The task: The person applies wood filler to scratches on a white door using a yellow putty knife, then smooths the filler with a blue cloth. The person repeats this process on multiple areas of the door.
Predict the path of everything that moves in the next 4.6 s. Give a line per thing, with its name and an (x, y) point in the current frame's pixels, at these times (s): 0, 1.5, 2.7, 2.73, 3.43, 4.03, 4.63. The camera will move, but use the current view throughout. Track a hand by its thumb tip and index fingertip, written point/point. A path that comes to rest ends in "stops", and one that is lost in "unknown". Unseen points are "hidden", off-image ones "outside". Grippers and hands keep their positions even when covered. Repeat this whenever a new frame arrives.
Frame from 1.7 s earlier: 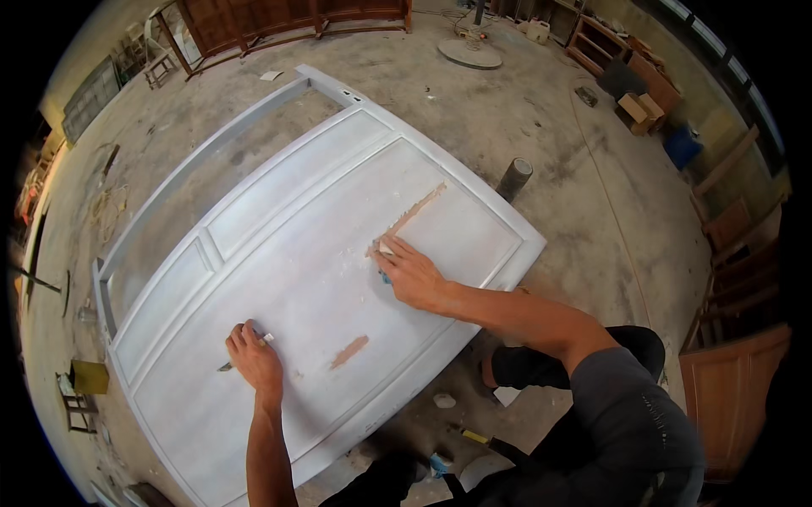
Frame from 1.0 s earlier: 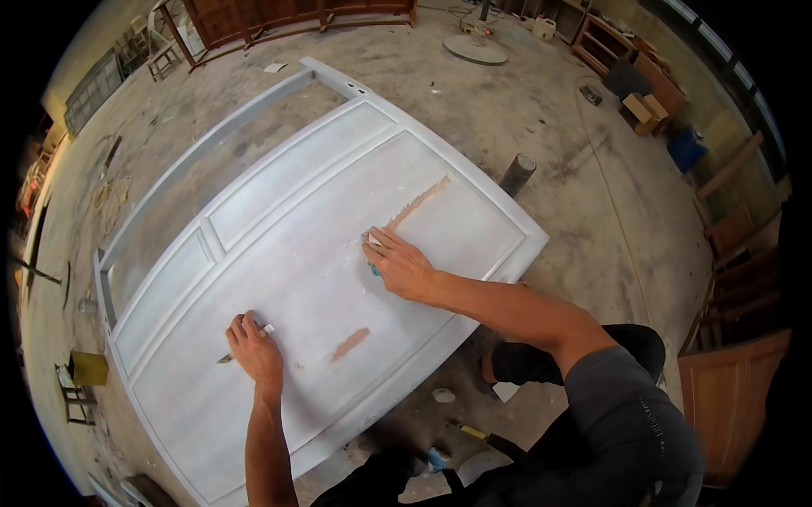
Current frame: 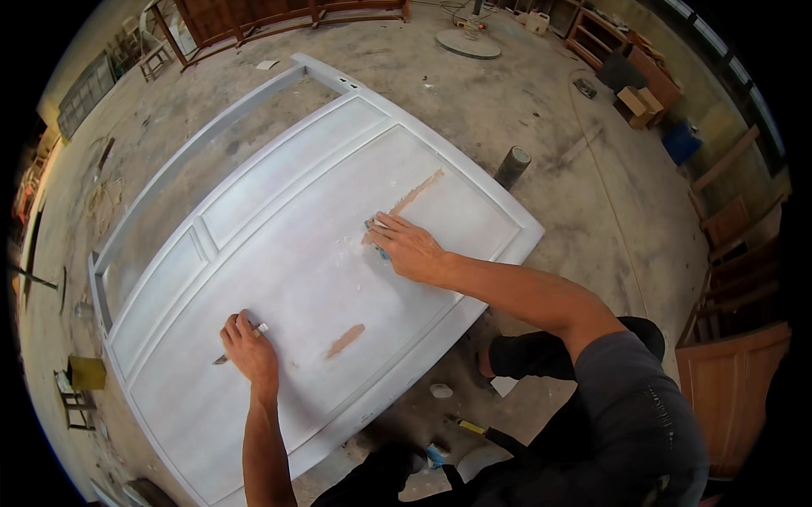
blue cloth: (379, 243) (403, 216) (371, 350) (369, 353) (344, 377) (367, 368) (349, 379)
right hand: (393, 250)/(373, 230) (411, 226)/(401, 205) (381, 358)/(354, 339) (375, 363)/(348, 345) (363, 373)/(331, 360) (378, 366)/(347, 356) (365, 378)/(334, 369)

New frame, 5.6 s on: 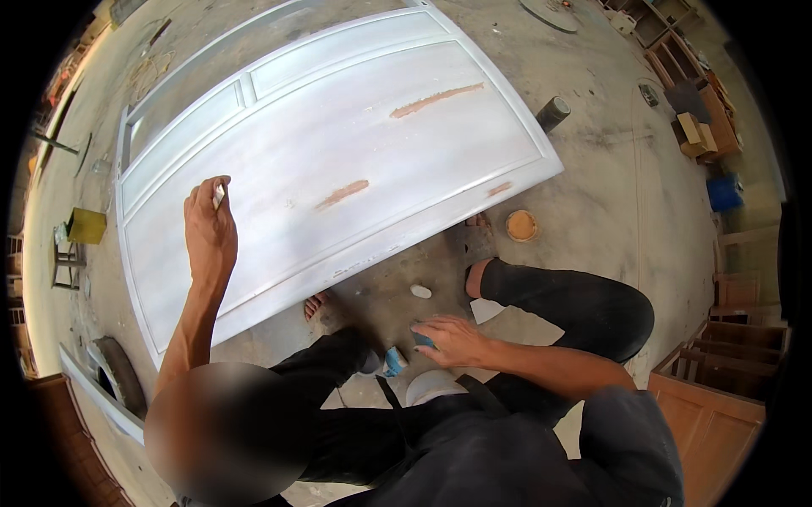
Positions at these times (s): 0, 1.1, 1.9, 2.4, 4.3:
yellow putty knife: (218, 194) (524, 190) (522, 199) (527, 190) (530, 188)
left hand: (223, 188)/(227, 184) (256, 206)/(243, 191) (249, 209)/(239, 190) unknown
right hand: (421, 344)/(416, 328) (534, 200)/(518, 174) (533, 208)/(509, 197) (535, 204)/(512, 191) (532, 201)/(508, 190)

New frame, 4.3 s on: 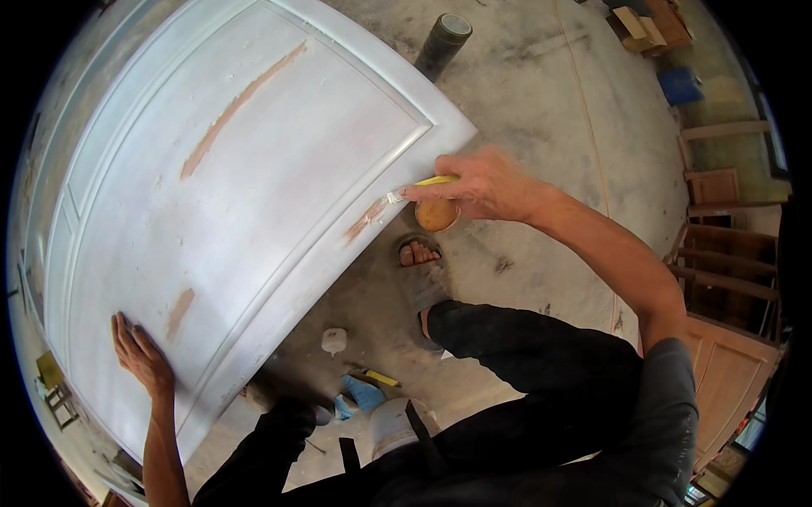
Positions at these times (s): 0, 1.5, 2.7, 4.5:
yellow putty knife: (431, 183) (416, 194) (404, 202) (377, 230)
right hand: (441, 198)/(393, 204) (441, 200)/(393, 207) (432, 201)/(385, 214) (409, 229)/(359, 239)

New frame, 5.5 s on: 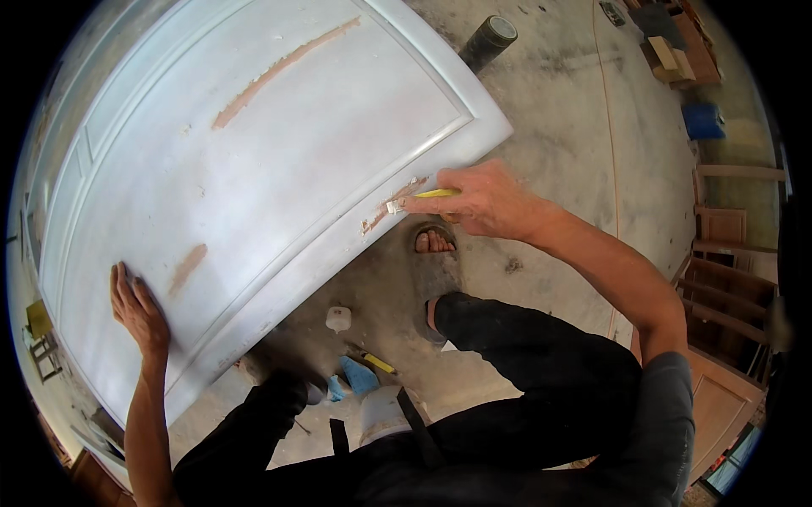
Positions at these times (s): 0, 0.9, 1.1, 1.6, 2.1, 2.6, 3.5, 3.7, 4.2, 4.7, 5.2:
yellow putty knife: (431, 195) (407, 213) (401, 222) (414, 210) (395, 225) (396, 227) (388, 235) (413, 210) (402, 223) (389, 234) (405, 218)
right hand: (447, 213)/(398, 210) (429, 222)/(380, 225) (425, 232)/(371, 233) (428, 224)/(379, 228) (425, 230)/(374, 234) (426, 230)/(373, 235) (412, 243)/(361, 243) (428, 232)/(376, 224) (424, 236)/(369, 236) (415, 240)/(360, 244) (417, 233)/(367, 238)

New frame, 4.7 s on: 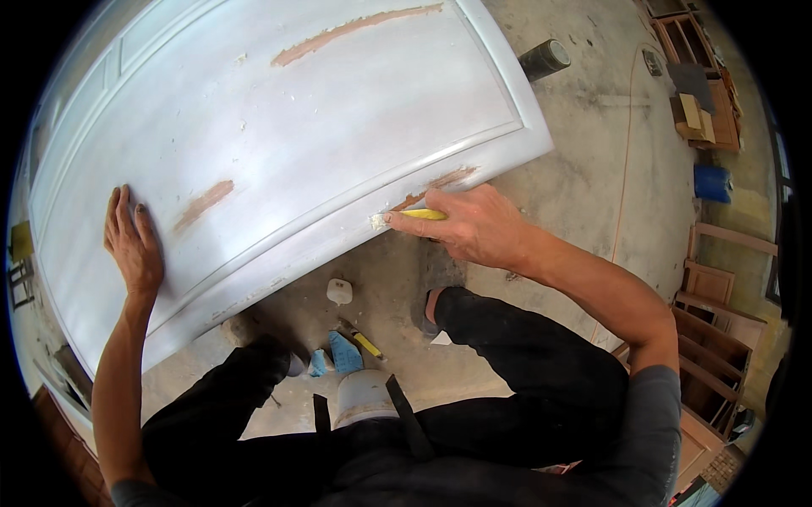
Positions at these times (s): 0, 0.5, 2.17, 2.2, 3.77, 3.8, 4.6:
yellow putty knife: (420, 214) (440, 202) (406, 216) (406, 227) (396, 316) stops
yellow putty knife: (365, 342) (365, 342) (365, 342) (365, 342) (434, 339) (436, 339) (579, 224)
left hand: (137, 210)/(123, 186) (136, 211)/(123, 187) (136, 209)/(122, 186) (135, 210)/(121, 186) (262, 184)/(218, 160) (287, 188)/(245, 157) (262, 193)/(222, 157)
right hand: (441, 225)/(391, 218) (445, 219)/(399, 213) (429, 232)/(378, 227) (425, 241)/(376, 235) (420, 352)/(411, 335) (431, 351)/(421, 334) (585, 255)/(578, 228)

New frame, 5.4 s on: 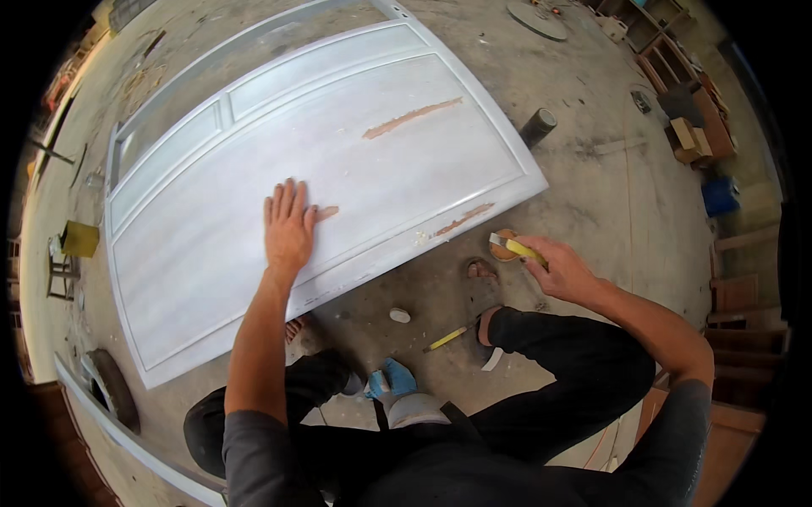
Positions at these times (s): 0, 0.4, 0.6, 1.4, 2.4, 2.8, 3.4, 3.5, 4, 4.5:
yellow putty knife: (520, 248) (482, 232) (476, 229) (462, 233) (466, 235) (469, 230) (466, 230) (456, 233) (459, 234) (442, 242)
left hand: (312, 209)/(300, 185) (262, 216)/(250, 196) stops
right hand: (529, 263)/(519, 242) (493, 262)/(462, 234) (493, 255)/(458, 235) (476, 249)/(445, 243) (478, 254)/(446, 246) (482, 249)/(447, 240) (476, 248)/(444, 242) (472, 249)/(440, 242) (470, 253)/(438, 245) (459, 258)/(426, 251)

